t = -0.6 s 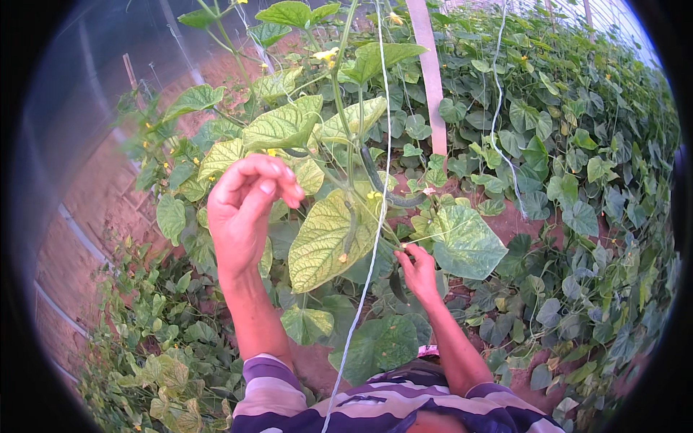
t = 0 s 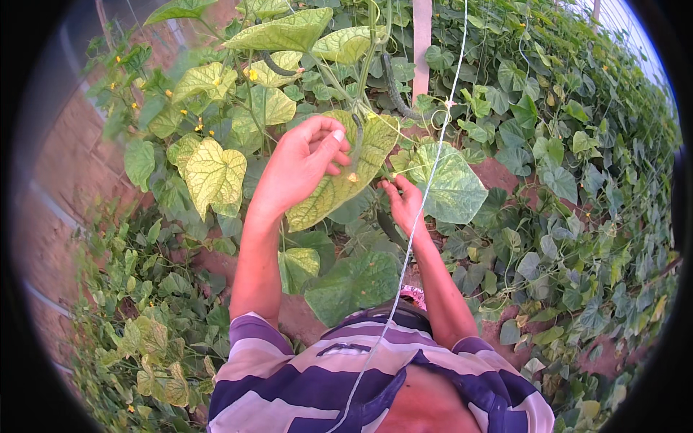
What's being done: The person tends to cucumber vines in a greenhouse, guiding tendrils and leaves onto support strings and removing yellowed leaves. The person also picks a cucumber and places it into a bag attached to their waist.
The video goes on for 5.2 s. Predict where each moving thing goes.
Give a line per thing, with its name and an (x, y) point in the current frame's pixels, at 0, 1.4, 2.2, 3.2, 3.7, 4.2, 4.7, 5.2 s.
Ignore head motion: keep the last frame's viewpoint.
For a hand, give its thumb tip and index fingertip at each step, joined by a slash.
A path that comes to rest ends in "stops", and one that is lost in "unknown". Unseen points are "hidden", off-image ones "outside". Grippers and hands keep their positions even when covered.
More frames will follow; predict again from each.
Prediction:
cucumber vine with yellow flower: (360, 117) (366, 109) (367, 127) (407, 176) (454, 154) (488, 165) (478, 229) (489, 228)
curved dark green cucumber: (393, 89) hidden (406, 302) hidden hidden hidden hidden hidden
long white support string: (424, 195) (363, 186) (469, 157) stops
left hand: (340, 130)/(344, 131) (399, 54)/(396, 56) (384, 26)/(382, 35) (427, 121)/(429, 122) (450, 62)/(452, 65) (508, 82)/(508, 81) (493, 218)/(492, 215) (486, 248)/(484, 246)
right hand: (386, 184)/(388, 186) (395, 78)/(401, 75) (403, 282)/(396, 280) (397, 226)/(398, 219) (455, 177)/(459, 177) (506, 161)/(504, 156) (485, 260)/(480, 259) (510, 242)/(510, 238)

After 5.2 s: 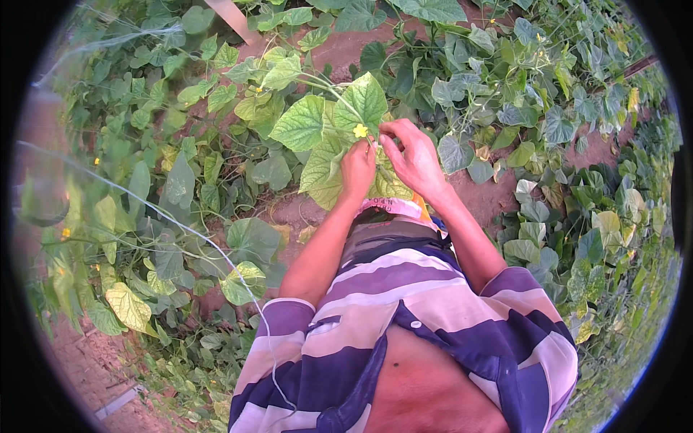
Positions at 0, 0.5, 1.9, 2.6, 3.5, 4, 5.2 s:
cucumber vine with yellow flower: (355, 130) (376, 124) (383, 139) (403, 146) (355, 140) (331, 133) (386, 101)
thin pale support string: hidden hidden hidden hidden (398, 22) hidden outside
left hand: (372, 146)/(370, 144) (388, 167)/(390, 161) (380, 114)/(381, 103) (383, 112)/(381, 106) (330, 90)/(335, 90) (326, 58)/(332, 56) (393, 44)/(398, 35)
right hand: (385, 140)/(384, 132) (386, 117)/(381, 114) (401, 112)/(409, 104) (459, 87)/(463, 83) (428, 177)/(421, 157) unknown

